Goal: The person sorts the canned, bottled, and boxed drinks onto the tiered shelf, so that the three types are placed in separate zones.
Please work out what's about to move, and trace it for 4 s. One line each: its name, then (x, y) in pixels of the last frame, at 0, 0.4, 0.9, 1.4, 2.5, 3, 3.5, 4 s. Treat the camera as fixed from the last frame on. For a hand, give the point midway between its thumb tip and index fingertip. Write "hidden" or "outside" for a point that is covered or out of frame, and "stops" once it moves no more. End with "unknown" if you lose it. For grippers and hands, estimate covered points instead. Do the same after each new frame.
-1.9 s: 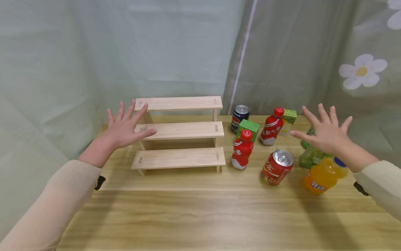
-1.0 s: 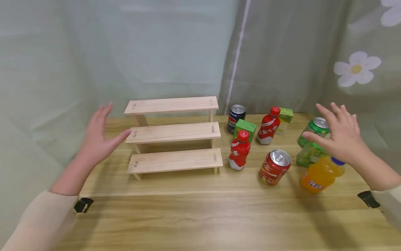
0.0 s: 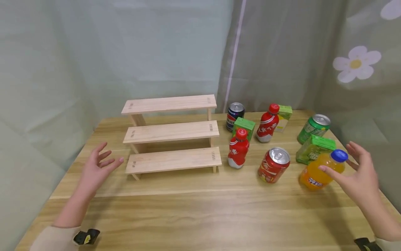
orange Fanta bottle with blue cap: (322, 171) (322, 171) (323, 172) (323, 172) (333, 134) (308, 102) (275, 78) (229, 68)
left hand: (105, 149) (111, 158) (120, 165) (121, 166) (121, 166) (124, 163) stops
right hand: (332, 152) (318, 164) (313, 173) (314, 175) (320, 137) (297, 107) (262, 84) (220, 72)

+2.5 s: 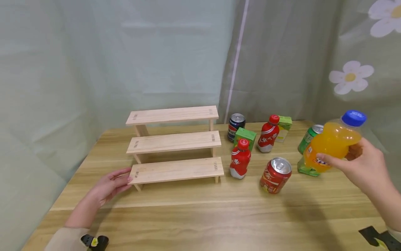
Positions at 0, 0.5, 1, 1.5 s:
orange Fanta bottle with blue cap: (332, 143) (307, 112) (275, 90) (231, 80)
right hand: (320, 145) (297, 116) (263, 94) (223, 83)

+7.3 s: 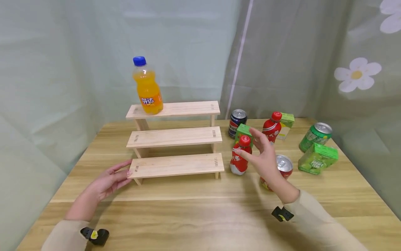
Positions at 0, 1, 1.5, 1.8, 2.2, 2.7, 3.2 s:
red and white drink bottle: (241, 155) (241, 155) (241, 155) (240, 148) (237, 137) (229, 112) (213, 86)
right hand: (238, 139) (234, 152) (234, 151) (232, 144) (230, 132) (222, 106) (206, 81)

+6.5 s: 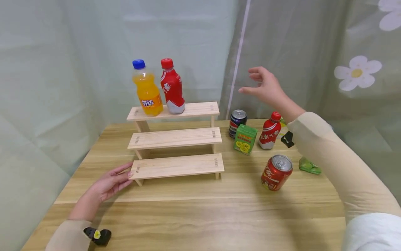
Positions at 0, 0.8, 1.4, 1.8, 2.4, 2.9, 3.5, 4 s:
red and white drink bottle: (270, 131) (270, 131) (270, 131) (270, 131) (271, 131) (275, 112) (267, 86) (238, 81)

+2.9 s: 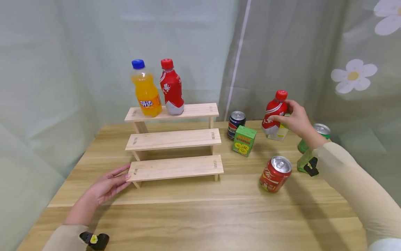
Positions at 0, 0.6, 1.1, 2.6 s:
red and white drink bottle: (275, 114) (267, 87) (238, 82) (198, 87)
right hand: (270, 108) (261, 81) (232, 75) (189, 81)

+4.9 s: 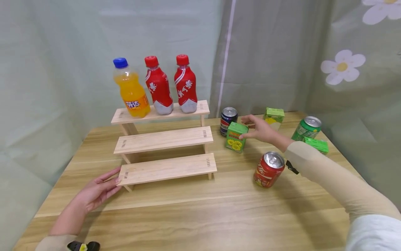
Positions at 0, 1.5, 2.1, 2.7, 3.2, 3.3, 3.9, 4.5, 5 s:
green drink carton with yellow flowers: hidden (242, 133) (238, 118) (201, 119) (161, 119) (154, 120) (133, 125) (132, 131) (132, 130)

